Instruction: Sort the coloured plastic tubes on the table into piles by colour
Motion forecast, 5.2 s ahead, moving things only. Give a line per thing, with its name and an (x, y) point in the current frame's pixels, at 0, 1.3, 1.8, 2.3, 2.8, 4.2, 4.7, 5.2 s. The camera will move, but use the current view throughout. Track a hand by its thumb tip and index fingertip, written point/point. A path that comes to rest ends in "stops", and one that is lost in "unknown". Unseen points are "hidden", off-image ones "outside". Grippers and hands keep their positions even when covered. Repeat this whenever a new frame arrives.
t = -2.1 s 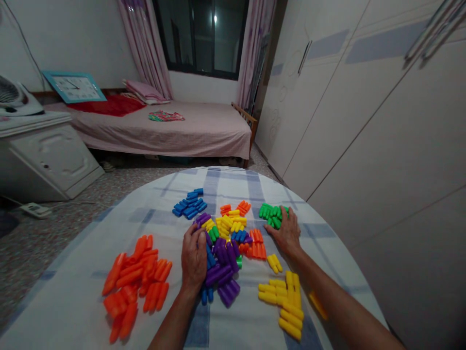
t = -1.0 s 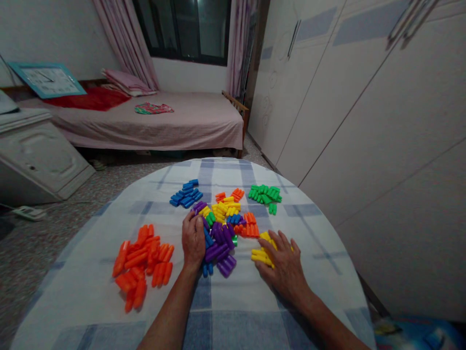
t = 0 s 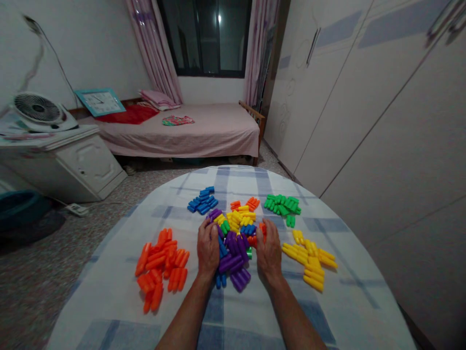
small bunch of orange tubes: (246, 204) (246, 204) (246, 204) (249, 204) (253, 203) (150, 233) (153, 235) (157, 236)
left hand: (213, 228)/(218, 223) (241, 243)/(244, 232) (226, 232)/(229, 224) (235, 208)/(238, 206) (253, 201)/(251, 200) (157, 227)/(156, 222) (179, 212)/(171, 206) (211, 211)/(202, 202)

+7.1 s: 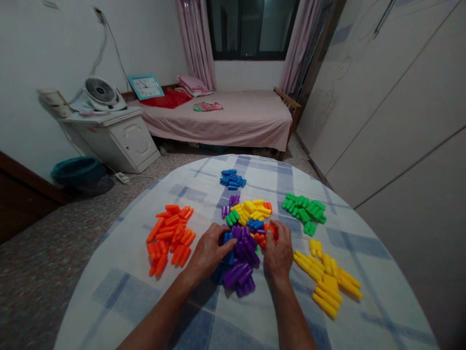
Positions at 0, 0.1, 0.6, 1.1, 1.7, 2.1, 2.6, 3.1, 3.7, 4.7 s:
bunch of blue tubes: (227, 248) (227, 248) (216, 256) (223, 273) (220, 200) (222, 192) stops
green tube block: (232, 218) (232, 218) (232, 218) (232, 218) (232, 218) (232, 218) (233, 216) (239, 213) (266, 220) (304, 228)
left hand: (235, 240)/(233, 232) (234, 239)/(235, 233) (223, 240)/(224, 240) (226, 280)/(230, 265) (221, 190)/(220, 192) (230, 205)/(229, 204) (236, 218)/(236, 213) (234, 213)/(233, 209) (232, 212)/(236, 211) (229, 211)/(232, 211)
right hand: (271, 229)/(269, 220) (271, 229)/(269, 221) (271, 229)/(269, 221) (271, 229)/(269, 221) (270, 228)/(269, 221) (270, 229)/(269, 221) (269, 228)/(269, 222) (265, 232)/(267, 220) (263, 233)/(259, 224) (274, 229)/(273, 221)

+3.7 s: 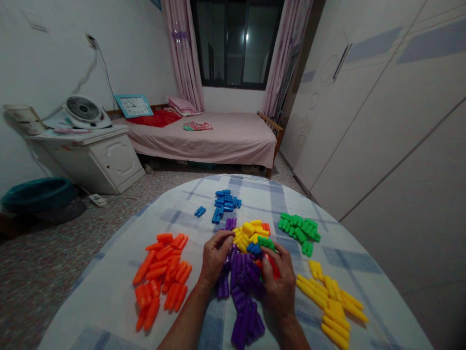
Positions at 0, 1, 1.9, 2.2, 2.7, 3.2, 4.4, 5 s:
bunch of blue tubes: (218, 215) (218, 215) (218, 215) (218, 215) (218, 215) (218, 215) (218, 215) (230, 210)
green tube block: (267, 244) (304, 249) stops
blue tube block: (255, 250) (255, 250) (255, 250) (255, 250) (256, 246) (247, 234) (208, 215) (220, 209)
left hand: (233, 238)/(236, 236) (228, 236)/(231, 236) (232, 235)/(235, 236) (251, 243)/(253, 236) (259, 249)/(260, 242) (245, 235)/(246, 231) (210, 222)/(199, 212) (222, 212)/(215, 204)
right hand: (266, 259)/(261, 250) (276, 254)/(274, 244) (276, 254)/(270, 244) stops

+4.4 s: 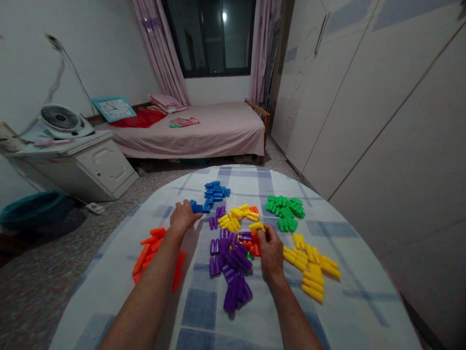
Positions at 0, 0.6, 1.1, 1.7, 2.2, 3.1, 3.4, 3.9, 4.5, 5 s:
bunch of blue tubes: (208, 204) (219, 200) stops
blue tube block: (198, 207) (209, 199) stops
yellow tube block: (256, 227) (256, 227) (261, 226) (269, 226) (271, 226) (273, 226) (271, 225) stops
bunch of orange tubes: (253, 244) (253, 244) (253, 244) (258, 241) (262, 242) (255, 226) (194, 217) (159, 233) stops
left hand: (201, 213)/(190, 205) (212, 203)/(205, 196) (251, 252)/(256, 241) (250, 232)/(251, 233) (262, 252)/(261, 235) (259, 232)/(259, 231) (197, 222)/(200, 217) (162, 238)/(158, 230) (257, 212)/(256, 207) (258, 212)/(261, 206)
right hand: (260, 230)/(257, 227) (260, 230)/(257, 227) (266, 229)/(263, 225) (274, 228)/(270, 225) stops

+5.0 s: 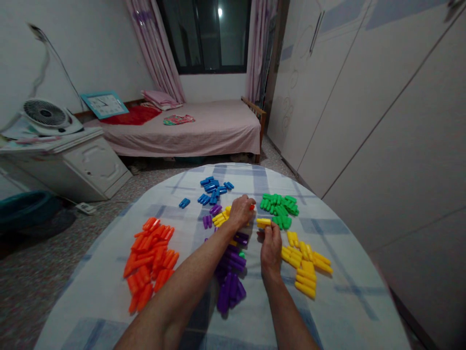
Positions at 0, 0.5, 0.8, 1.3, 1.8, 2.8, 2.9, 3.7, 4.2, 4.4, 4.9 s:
pile of yellow tubes: (304, 262) (304, 262) (304, 262) (304, 262) (304, 262) (292, 269) (284, 269) (281, 266) (275, 279) (271, 286) (271, 286)
yellow tube block: (264, 223) (263, 223) (262, 224) (257, 227) (260, 231) (272, 265) (272, 265) (272, 265) (272, 265) (272, 265) hidden
orange tube block: (252, 207) (168, 215) (145, 235) hidden hidden hidden hidden hidden hidden hidden hidden
left hand: (253, 210)/(255, 204) (175, 215)/(176, 210) (149, 232)/(150, 229) (208, 221)/(207, 216) (199, 222)/(204, 217) (201, 222)/(207, 220) stops
right hand: (269, 226)/(265, 223) (267, 226)/(263, 223) (266, 225)/(262, 224) (260, 230)/(258, 222) (266, 228)/(260, 224) (295, 258)/(295, 243) (274, 277)/(279, 248) (280, 241)/(281, 228) (288, 264)/(282, 256) (303, 272)/(296, 256) (252, 278)/(250, 242)

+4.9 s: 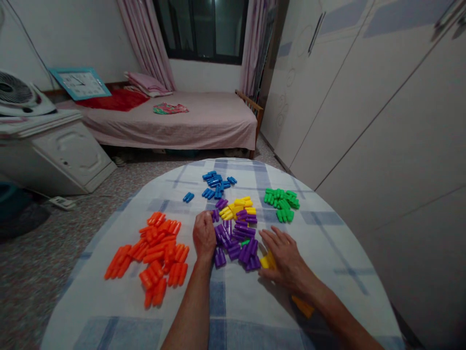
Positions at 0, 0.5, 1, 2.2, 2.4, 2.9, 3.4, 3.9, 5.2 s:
pile of yellow tubes: (292, 278) (292, 278) (292, 278) (292, 278) (292, 278) (292, 278) (288, 274) (288, 275) (276, 306)
small green tube block: (245, 242) (246, 239) (242, 237) hidden hidden hidden (288, 223) stops
short yellow tube block: (250, 210) (250, 210) (250, 210) (244, 203) (245, 203) (253, 206) (276, 256) (283, 255) hidden
right hand: (262, 266)/(259, 234) (258, 241)/(246, 238) (248, 243)/(242, 234) (247, 206)/(238, 198) (250, 208)/(236, 202) (254, 208)/(250, 205) (281, 262)/(268, 248) (286, 260)/(279, 243) (270, 281)/(260, 264)

